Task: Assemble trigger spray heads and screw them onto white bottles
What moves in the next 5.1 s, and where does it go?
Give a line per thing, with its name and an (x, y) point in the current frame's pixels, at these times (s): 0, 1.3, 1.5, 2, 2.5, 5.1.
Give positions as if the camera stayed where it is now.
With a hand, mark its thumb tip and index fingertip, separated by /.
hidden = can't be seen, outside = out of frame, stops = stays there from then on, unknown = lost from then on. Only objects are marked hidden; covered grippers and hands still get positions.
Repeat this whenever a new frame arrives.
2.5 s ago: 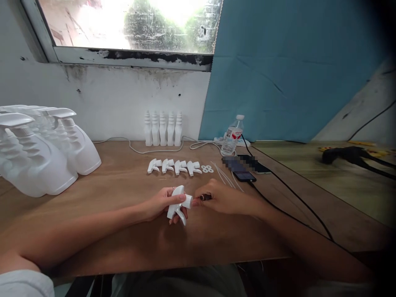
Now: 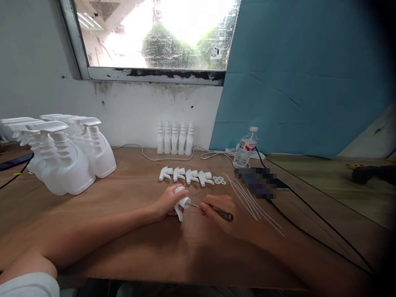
white trigger spray head: (181, 202) (176, 197) (180, 203) (178, 196) (148, 171) (154, 172)
small screwdriver: (213, 210) (204, 217) (208, 224) (218, 217) (243, 177) (220, 155)
small white gasket ring: hidden (180, 193) (186, 199) (192, 191) (221, 180) (222, 185)
left hand: (191, 191)/(184, 194) (183, 183)/(180, 192) (188, 185)/(185, 195) (179, 179)/(184, 189) (148, 163)/(147, 165) unknown
right hand: (203, 205)/(206, 217) (198, 219)/(185, 210) (196, 216)/(183, 207) (207, 208)/(194, 199) (224, 171)/(222, 181) (203, 163)/(198, 155)

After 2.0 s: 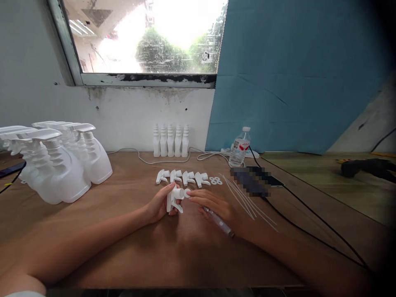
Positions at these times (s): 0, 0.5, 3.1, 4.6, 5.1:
white trigger spray head: (174, 199) (144, 174) (151, 175) stops
small screwdriver: (213, 217) (238, 176) (212, 156) (214, 123) (257, 135)
small white gasket ring: (187, 193) (216, 181) (217, 185) stops
white plastic bottle: hidden hidden hidden (191, 164) (144, 136)
white trigger spray head: hidden hidden hidden (269, 120) (283, 123)
left hand: (175, 182)/(180, 191) (144, 167)/(143, 169) unknown
right hand: (202, 209)/(190, 200) (219, 172)/(218, 181) (196, 165)/(192, 157) (257, 148)/(228, 128) unknown

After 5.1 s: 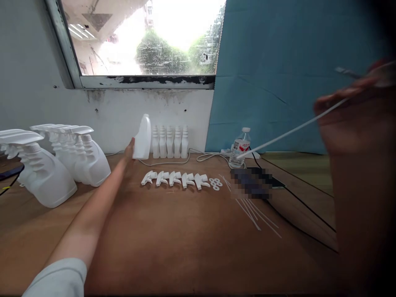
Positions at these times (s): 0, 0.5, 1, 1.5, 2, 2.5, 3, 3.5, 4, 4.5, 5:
small screwdriver: (255, 137) (284, 144) (274, 147) (225, 179) (218, 183) (242, 167) (253, 161) (247, 167) (244, 169) (226, 188) (213, 216)
white plastic bottle: (142, 139) (146, 144) stops
white trigger spray head: (281, 124) (289, 125) (275, 130) (201, 184) (192, 200) (191, 201) (191, 200) (191, 201) (188, 197) (181, 197) (183, 201)
thin translucent dip tube: hidden (266, 182) (259, 186) (249, 245) (256, 236) (248, 197) (251, 200) (251, 203) (254, 204) hidden hidden
left hand: (134, 136)/(143, 144) (146, 147)/(142, 147) (148, 146)/(144, 145) (194, 181)/(200, 188) (193, 198)/(194, 201) (193, 199)/(194, 202) (191, 197)/(194, 201) (192, 197)/(194, 202) (187, 193)/(192, 196) (181, 184)/(182, 194) (187, 191)/(182, 197)

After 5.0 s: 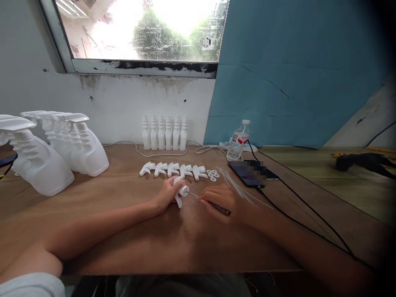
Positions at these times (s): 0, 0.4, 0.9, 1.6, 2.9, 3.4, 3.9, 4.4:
small screwdriver: (210, 204) (204, 194) (213, 198) (212, 195) (204, 210) (233, 165) (234, 167) (247, 172)
white trigger spray head: (181, 190) (174, 187) (181, 193) (179, 195) (181, 190) (182, 189) (182, 191) (188, 196)
small white gasket ring: hidden (175, 184) (178, 188) (181, 192) (186, 185) (222, 173) (221, 177) (221, 179)
left hand: (186, 180)/(180, 187) (178, 175)/(176, 185) (187, 183)/(181, 188) (185, 182)/(180, 187) (184, 175)/(183, 185) (185, 176)/(183, 187) (186, 177)/(183, 188) (187, 189)/(192, 193)
right hand: (204, 201)/(201, 207) (199, 193)/(191, 197) (203, 194)/(203, 206) (205, 189)/(202, 201) (195, 206)/(185, 200) (222, 161)/(221, 174) stops

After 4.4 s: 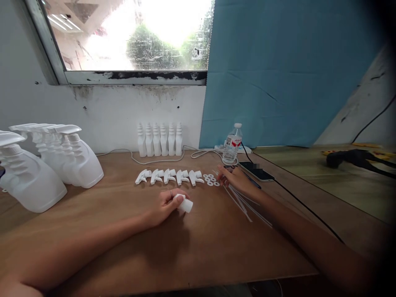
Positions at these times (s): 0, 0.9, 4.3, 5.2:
small screwdriver: (241, 176) (190, 210) (192, 208) (97, 210)
white trigger spray head: (184, 204) (125, 175) (128, 176) (128, 176)
white plastic bottle: (36, 182) (36, 182) (41, 189) (51, 197)
white trigger spray head: (9, 140) (9, 140) (0, 148) outside
white bottle with spray head: hidden hidden (20, 170) (57, 175)
left hand: (182, 197)/(188, 201) (127, 164)/(127, 173) (15, 181)/(20, 184) unknown
right hand: (216, 166)/(218, 180) (183, 193)/(185, 221) (187, 191)/(188, 216) (71, 237)/(90, 201)

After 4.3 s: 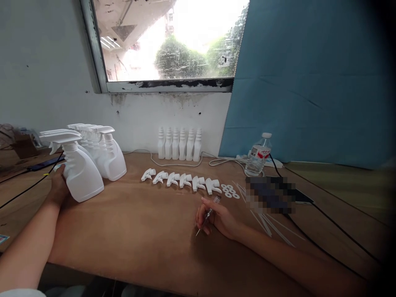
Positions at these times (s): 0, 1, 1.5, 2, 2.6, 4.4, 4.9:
small screwdriver: (207, 216) (121, 200) (119, 190) (131, 186) (134, 184) hidden hidden
white plastic bottle: (82, 175) (92, 183) (97, 186) (112, 180) (116, 180) (197, 211) (173, 168)
white trigger spray head: (64, 140) (66, 146) (74, 146) (96, 141) (102, 142) hidden hidden
white bottle with spray head: (72, 158) (96, 166) (100, 167) (98, 177) stops
right hand: (203, 198)/(202, 224) (101, 218)/(116, 191) (94, 209)/(111, 182) (117, 200)/(119, 178) (122, 197)/(120, 173) unknown

